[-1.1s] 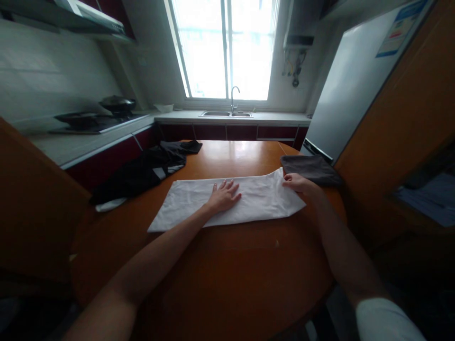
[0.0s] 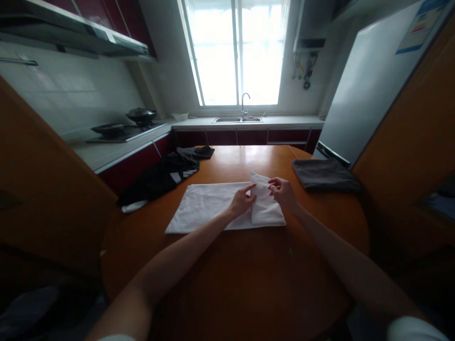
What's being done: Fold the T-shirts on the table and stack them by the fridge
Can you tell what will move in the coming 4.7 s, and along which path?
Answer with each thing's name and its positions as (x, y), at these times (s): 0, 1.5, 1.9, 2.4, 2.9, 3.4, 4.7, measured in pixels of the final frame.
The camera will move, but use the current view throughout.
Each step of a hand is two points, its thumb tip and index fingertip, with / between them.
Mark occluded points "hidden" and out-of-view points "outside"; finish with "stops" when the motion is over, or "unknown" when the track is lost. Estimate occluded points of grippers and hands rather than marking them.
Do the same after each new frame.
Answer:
white T-shirt: (227, 206) (211, 209) stops
left hand: (258, 196)/(257, 184) (188, 208)/(191, 197) (188, 206)/(190, 195) (188, 207)/(191, 197) (173, 237)/(179, 228) (170, 234)/(172, 236) unknown
right hand: (270, 187)/(267, 184) (237, 229)/(229, 222) (238, 229)/(228, 225) (238, 230)/(227, 226) (238, 230)/(226, 227) (235, 231)/(226, 226) (220, 195)/(224, 184)

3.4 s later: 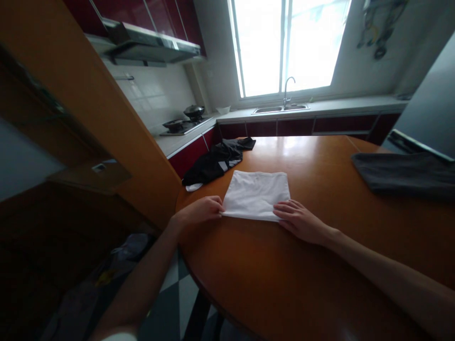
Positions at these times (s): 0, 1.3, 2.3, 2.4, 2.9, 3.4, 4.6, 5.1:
right hand: (281, 221)/(271, 215) (263, 184)/(268, 174) (284, 183)/(281, 175) (286, 182)/(283, 176) (282, 186)/(282, 180) (280, 188)/(276, 183) (227, 203)/(230, 209) (230, 200)/(233, 206)

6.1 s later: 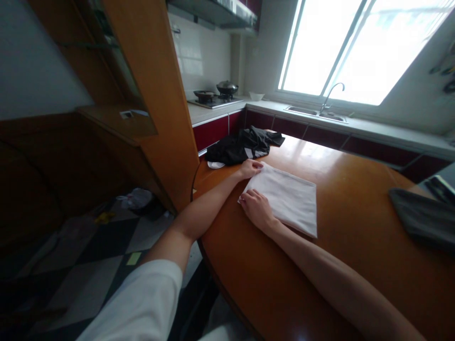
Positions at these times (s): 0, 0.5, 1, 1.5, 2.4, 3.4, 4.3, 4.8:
white T-shirt: (282, 197) (284, 195) (284, 195) (284, 195) (283, 193) outside outside (450, 219)
left hand: (261, 171)/(263, 166) (266, 172)/(270, 164) (272, 179)/(272, 171) (268, 175)/(268, 167) (267, 166)/(264, 159) (383, 138)/(380, 119) unknown
right hand: (241, 199)/(241, 202) (247, 191)/(246, 196) (300, 184)/(302, 178) (293, 196)/(290, 187) (309, 191)/(310, 190) outside outside unknown

